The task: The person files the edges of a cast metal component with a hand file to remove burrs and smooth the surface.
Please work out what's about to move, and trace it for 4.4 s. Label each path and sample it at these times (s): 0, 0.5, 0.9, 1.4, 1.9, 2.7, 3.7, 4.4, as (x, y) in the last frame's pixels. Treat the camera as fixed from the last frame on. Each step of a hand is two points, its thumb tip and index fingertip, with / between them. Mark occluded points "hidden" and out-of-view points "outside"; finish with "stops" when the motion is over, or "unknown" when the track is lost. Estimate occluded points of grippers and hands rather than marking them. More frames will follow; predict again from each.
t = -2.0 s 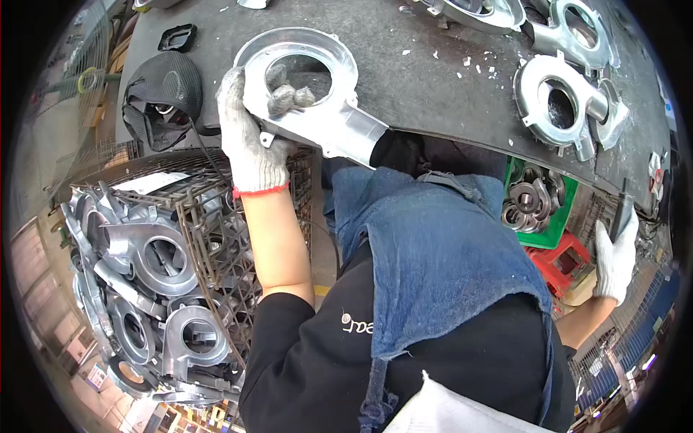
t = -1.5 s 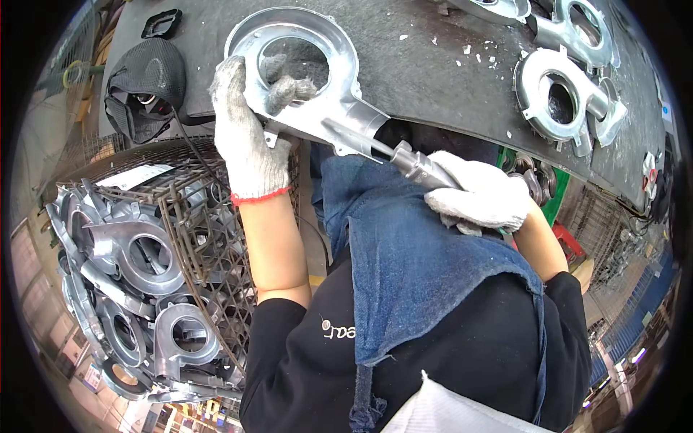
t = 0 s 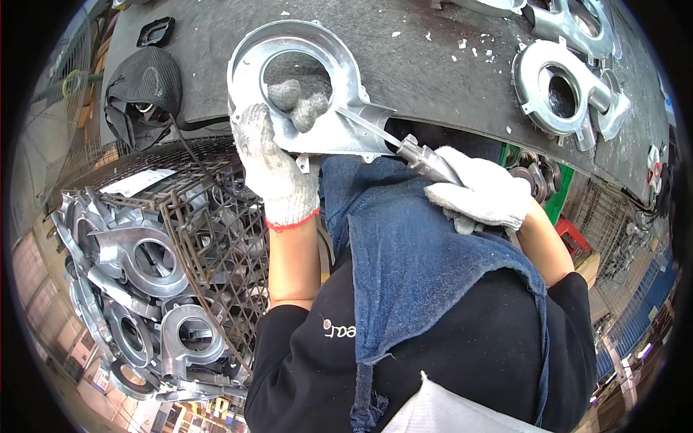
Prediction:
cast metal ring housing with spout: (303, 92) (358, 91) (363, 93) (381, 99) (387, 99) (401, 106) (413, 108) (413, 101)
flat file with metal handle: (409, 149) (413, 156) (421, 155) (413, 143) (417, 144) (438, 116) (462, 120) (474, 132)
left hand: (244, 110)/(264, 85) (283, 78)/(322, 54) (261, 80)/(325, 56) (288, 87)/(348, 66) (295, 87)/(348, 67) (384, 135)/(341, 82) (406, 117)/(383, 87) (372, 107)/(362, 63)
right hand: (431, 191)/(434, 171) (438, 192)/(441, 157) (445, 190)/(449, 156) (436, 184)/(449, 153) (439, 185)/(451, 157) (458, 166)/(466, 148) (474, 162)/(478, 161) (485, 176)/(472, 170)

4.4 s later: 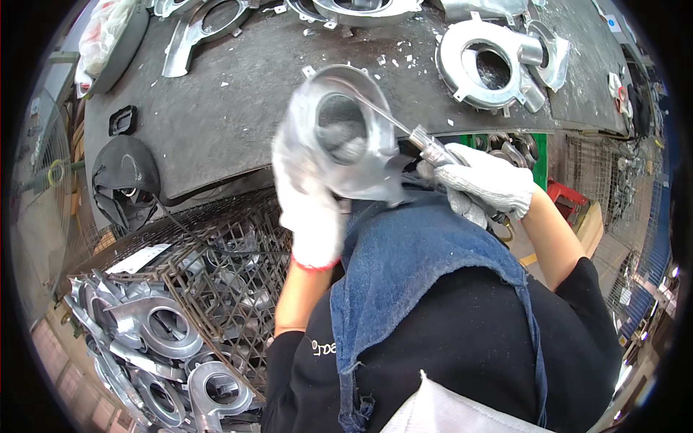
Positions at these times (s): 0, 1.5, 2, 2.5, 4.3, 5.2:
cast metal ring housing with spout: (344, 132) (280, 92) (236, 107) (238, 84) (211, 106) (308, 115)
flat file with metal handle: (418, 137) (328, 118) (282, 149) (273, 101) (354, 81) (317, 167)
left hand: (306, 150)/(297, 112) (231, 139)/(215, 113) (183, 56)/(190, 43) (207, 13)/(202, 12) (151, 84)/(154, 83) (264, 180)/(291, 157)
right hand: (437, 175)/(430, 173) (351, 147)/(370, 137) (305, 168)/(338, 195) (304, 117)/(324, 99) (385, 118)/(384, 111) (347, 203)/(362, 191)

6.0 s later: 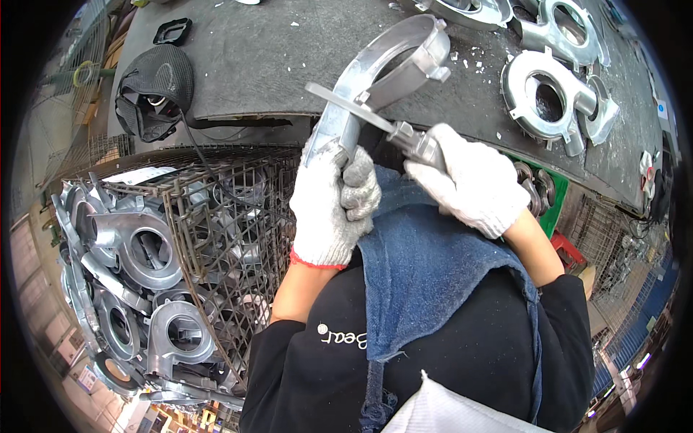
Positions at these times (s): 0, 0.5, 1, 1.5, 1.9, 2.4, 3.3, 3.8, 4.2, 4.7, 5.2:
cast metal ring housing with spout: (377, 76) (388, 75) (386, 76) (341, 75) (352, 61) (391, 104) (327, 119) (321, 107) (391, 120) (340, 115) (345, 87)
flat file with metal handle: (395, 132) (415, 119) (394, 159) (425, 114) (463, 105) (432, 139) (435, 124) (443, 133) (424, 150) (460, 116) (449, 138)
left hand: (337, 139)/(350, 138) (346, 136)/(355, 139) (338, 139)/(357, 145) (333, 137)/(314, 130) (379, 109)/(370, 87) (409, 125)/(407, 105) (399, 136)/(394, 128) (387, 134)/(375, 125) (419, 130)/(401, 89) (406, 127)/(393, 110) (416, 117)/(403, 89)
right hand: (409, 168)/(431, 152) (423, 155)/(436, 168) (412, 194)/(422, 188) (433, 152)/(439, 153) (463, 144)/(459, 143) (439, 177)/(447, 160) (439, 159)/(454, 128) (452, 175)/(458, 138) (436, 188)/(436, 180) (456, 154)/(462, 140) (453, 186)/(450, 157)

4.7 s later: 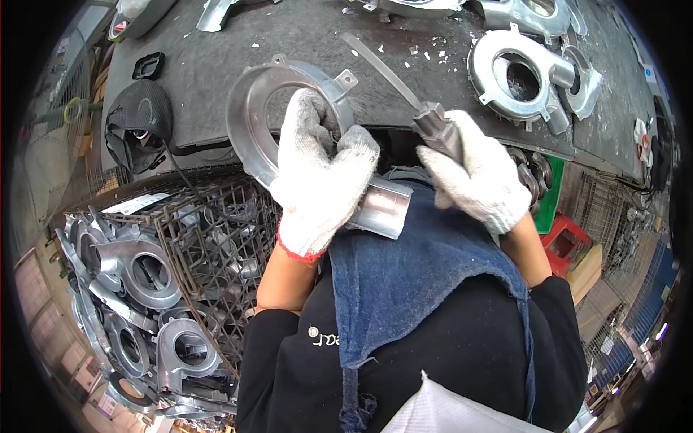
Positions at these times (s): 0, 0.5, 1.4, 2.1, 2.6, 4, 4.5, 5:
cast metal ring housing with spout: (295, 130) (297, 102) (317, 102) (332, 140) (335, 140) (334, 145) (332, 149) (332, 153)
flat file with metal handle: (422, 110) (414, 135) (408, 149) (404, 164) (395, 157) (384, 119) (386, 140) (382, 143)
left hand: (362, 131)/(347, 117) (372, 119)/(354, 93) (356, 138)/(349, 102) (345, 187)/(340, 160) (351, 192)/(334, 147) (355, 185)/(341, 135) (361, 194)/(349, 151) (349, 201)/(341, 163)
right hand: (421, 150)/(430, 134) (423, 184)/(420, 153) (422, 191)/(424, 156) (419, 196)/(423, 166) (405, 192)/(419, 170) (410, 149)/(392, 101) (403, 174)/(389, 127) (398, 185)/(392, 161)

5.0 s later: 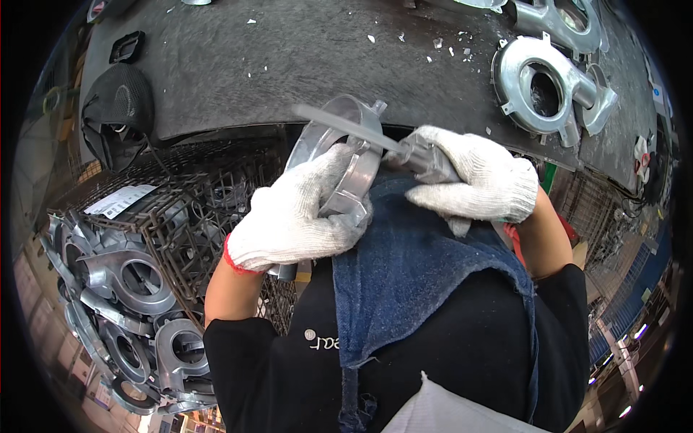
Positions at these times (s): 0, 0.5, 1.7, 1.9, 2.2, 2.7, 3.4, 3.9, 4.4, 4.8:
cast metal ring housing with spout: (340, 154) (340, 154) (252, 181) (266, 180) (270, 172) (287, 173) (276, 139) (319, 123) (363, 103) (359, 130)
flat file with metal handle: (398, 148) (409, 140) (386, 183) (370, 192) (375, 186) (415, 117) (429, 150) (428, 150) (470, 156) (466, 147)
left hand: (359, 210)/(349, 163) (365, 205)/(354, 156) (343, 215)/(320, 168) (356, 217)/(335, 164) (360, 216)/(344, 156) (377, 192)/(359, 166) (342, 179)/(351, 137) (384, 186)/(386, 113) (391, 184)/(389, 121) (363, 206)/(376, 150)
right hand: (415, 199)/(406, 167) (418, 174)/(408, 125) (397, 236)/(398, 186) (376, 236)/(384, 199) (385, 229)/(388, 192) (411, 153)/(428, 117) (433, 191)/(437, 151) (425, 197)/(428, 157) (462, 197)/(467, 159) (461, 187)/(467, 149)

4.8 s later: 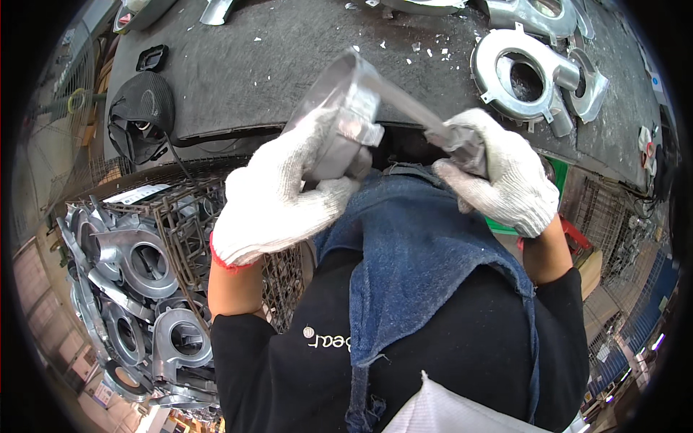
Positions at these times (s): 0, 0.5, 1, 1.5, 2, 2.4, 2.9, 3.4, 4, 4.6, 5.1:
cast metal ring housing with spout: (338, 117) (345, 135) (338, 136) (338, 120) (345, 118) (348, 113) (372, 90) (374, 127) (376, 142) (363, 151) (352, 155)
flat file with metal handle: (442, 130) (404, 163) (412, 138) (404, 160) (412, 171) (404, 175) (493, 135) (431, 114) (443, 138) (433, 170) (432, 164)
left hand: (344, 185)/(354, 134) (352, 204)/(358, 172) (337, 203)/(344, 184) (338, 190)/(341, 168) (358, 186)/(362, 153) (359, 179)/(354, 148) (354, 174)/(364, 118) (394, 189)/(375, 113) (393, 210)/(384, 185) (367, 232)/(358, 200) (356, 245)/(351, 211)
right hand: (440, 168)/(444, 133) (423, 177)/(418, 154) (423, 178)/(413, 161) (421, 173)/(422, 146) (425, 186)/(430, 161) (420, 190)/(424, 163) (474, 159)/(484, 138) (448, 146)/(444, 90) (454, 169)/(452, 124) (444, 205)/(439, 165) (439, 209)/(432, 175)

